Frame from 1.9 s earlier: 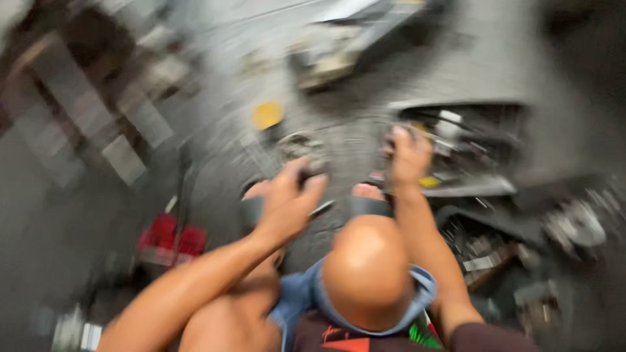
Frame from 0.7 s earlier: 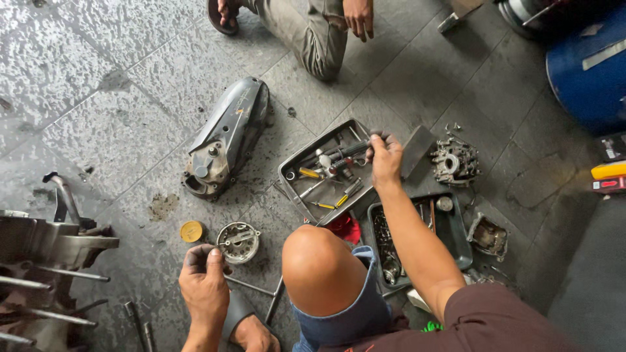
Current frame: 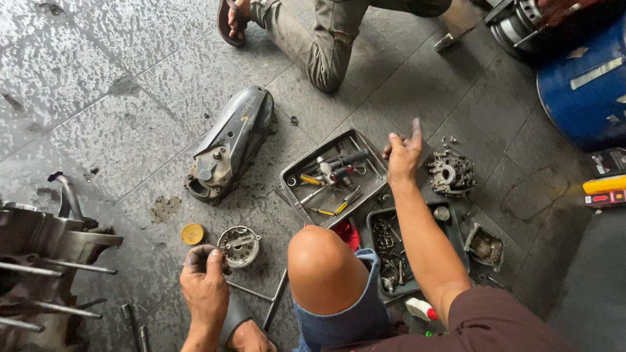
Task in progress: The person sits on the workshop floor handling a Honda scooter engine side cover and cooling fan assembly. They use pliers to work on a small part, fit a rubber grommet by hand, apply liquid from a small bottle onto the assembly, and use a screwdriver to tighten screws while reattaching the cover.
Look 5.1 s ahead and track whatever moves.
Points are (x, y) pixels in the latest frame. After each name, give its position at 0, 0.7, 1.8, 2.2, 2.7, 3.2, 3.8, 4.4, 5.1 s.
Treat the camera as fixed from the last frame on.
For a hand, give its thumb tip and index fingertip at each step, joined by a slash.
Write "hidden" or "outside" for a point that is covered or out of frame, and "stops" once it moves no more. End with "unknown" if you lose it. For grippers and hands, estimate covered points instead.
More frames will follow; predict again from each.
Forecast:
orange-handled combination pliers: hidden hidden hidden (443, 18) (401, 75) (318, 158) (235, 305) (257, 288) (258, 290)
left hand: (216, 251)/(218, 252) (214, 255)/(216, 255) (212, 250)/(215, 249) (223, 249)/(223, 248) (225, 239)/(229, 238) (216, 243)/(219, 241) (208, 284)/(194, 282) (229, 275)/(211, 273) (234, 281)/(217, 273)
right hand: (393, 136)/(417, 119) (416, 121)/(451, 102) (471, 62)/(489, 50) (455, 20)/(468, 26) (398, 91)/(403, 86) (354, 185)/(346, 189) (278, 337)/(240, 305) (295, 336)/(259, 292) (300, 336)/(260, 296)

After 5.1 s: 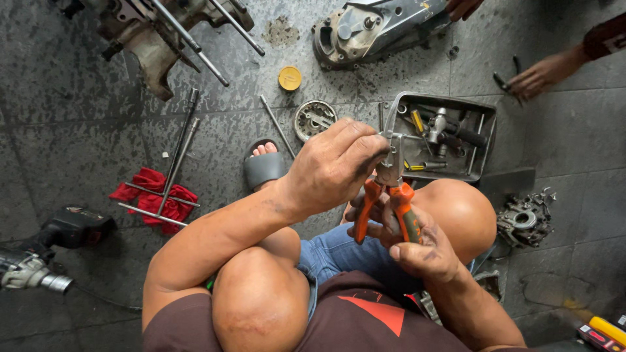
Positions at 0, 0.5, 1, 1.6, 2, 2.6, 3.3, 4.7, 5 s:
orange-handled combination pliers: (388, 186) (387, 186) (386, 184) (454, 149) (424, 144) (380, 181) (385, 183) (459, 138) (451, 142)
small metal circlip ring: (387, 156) (386, 160) (386, 159) (404, 176) (402, 186) (379, 143) (384, 142) (397, 170) (401, 173)
left hand: (375, 160)/(383, 142) (375, 162)/(384, 146) (380, 157)/(382, 143) (392, 176)/(395, 174) (393, 194)/(406, 173) (370, 143)/(367, 134) (376, 153)/(376, 142) (385, 172)/(388, 166) (391, 179)/(388, 176)
right hand: (401, 253)/(367, 189) (394, 251)/(368, 192) (391, 249)/(365, 197) (411, 185)/(407, 177) (419, 194)/(404, 180) (404, 245)/(395, 232) (407, 244)/(373, 209) (412, 186)/(417, 160) (407, 182)/(412, 168)

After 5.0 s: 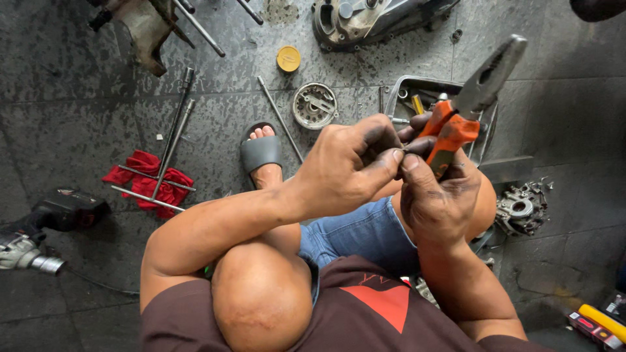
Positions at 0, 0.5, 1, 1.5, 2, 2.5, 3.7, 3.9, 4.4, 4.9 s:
orange-handled combination pliers: (459, 115) (446, 93) (442, 99) (401, 135) (367, 165) (376, 172) (430, 105) (421, 108) (361, 147) (366, 159)
small metal circlip ring: (404, 150) (410, 144) (408, 145) (386, 116) (384, 110) (389, 115) (416, 137) (418, 142) (393, 91) (387, 97)
left hand: (394, 156)/(391, 154) (390, 142)/(397, 141) (395, 148)/(394, 153) (373, 118)/(375, 123) (373, 116)/(374, 117) (380, 118)/(381, 119) (401, 141)/(399, 140) (398, 140)/(412, 123) (380, 104)/(375, 93) (380, 112)/(372, 94)
right hand: (410, 159)/(416, 144) (423, 144)/(418, 128) (423, 153)/(417, 130) (405, 176)/(396, 153) (378, 194)/(378, 164) (379, 195)/(379, 179) (423, 148)/(427, 117) (428, 150)/(419, 132) (412, 180)/(392, 159) (406, 206)/(378, 164)

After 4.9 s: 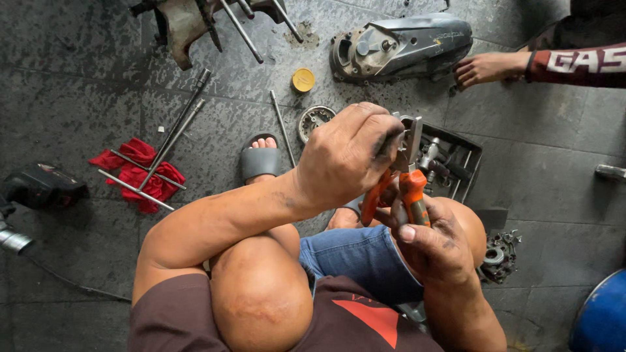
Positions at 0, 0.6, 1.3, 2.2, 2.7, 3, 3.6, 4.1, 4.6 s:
orange-handled combination pliers: (403, 176) (405, 175) (407, 173) (498, 125) (517, 64) (517, 64) hidden hidden hidden
small metal circlip ring: (406, 130) (406, 132) (406, 129) hidden hidden (393, 103) (388, 113) (387, 126) (375, 125)
dark red-handled snap ring pliers: hidden hidden hidden hidden hidden hidden (407, 115) (411, 119) (393, 127)
left hand: (396, 142)/(394, 125) (398, 147)/(397, 128) (403, 148)/(400, 129) (330, 141)/(327, 141) (367, 117)/(362, 117) (389, 100)/(387, 104) (386, 114)/(385, 111) (386, 124)/(382, 125) (374, 125)/(369, 128)
right hand: (407, 233)/(383, 191) (400, 231)/(379, 193) (397, 233)/(377, 195) (474, 144)/(481, 150) (447, 74)/(452, 73) unknown

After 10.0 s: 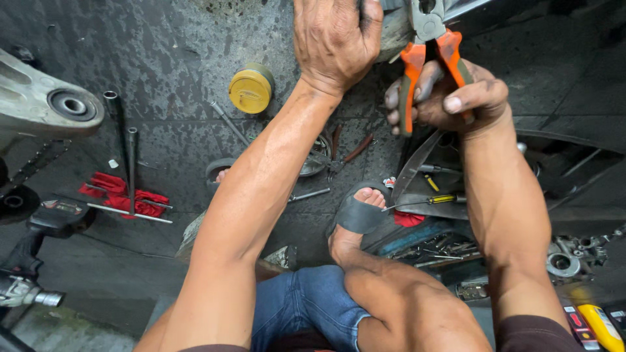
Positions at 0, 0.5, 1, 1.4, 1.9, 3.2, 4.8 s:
orange-handled combination pliers: (431, 44) (409, 47) (414, 47) (424, 49) (424, 51) (440, 51) (429, 53)
right hand: (461, 106)/(429, 99) (423, 107)/(386, 76) (429, 128)/(376, 85) (455, 123)/(391, 88) (457, 124)/(391, 90) (490, 111)/(414, 90) (453, 123)/(385, 85)

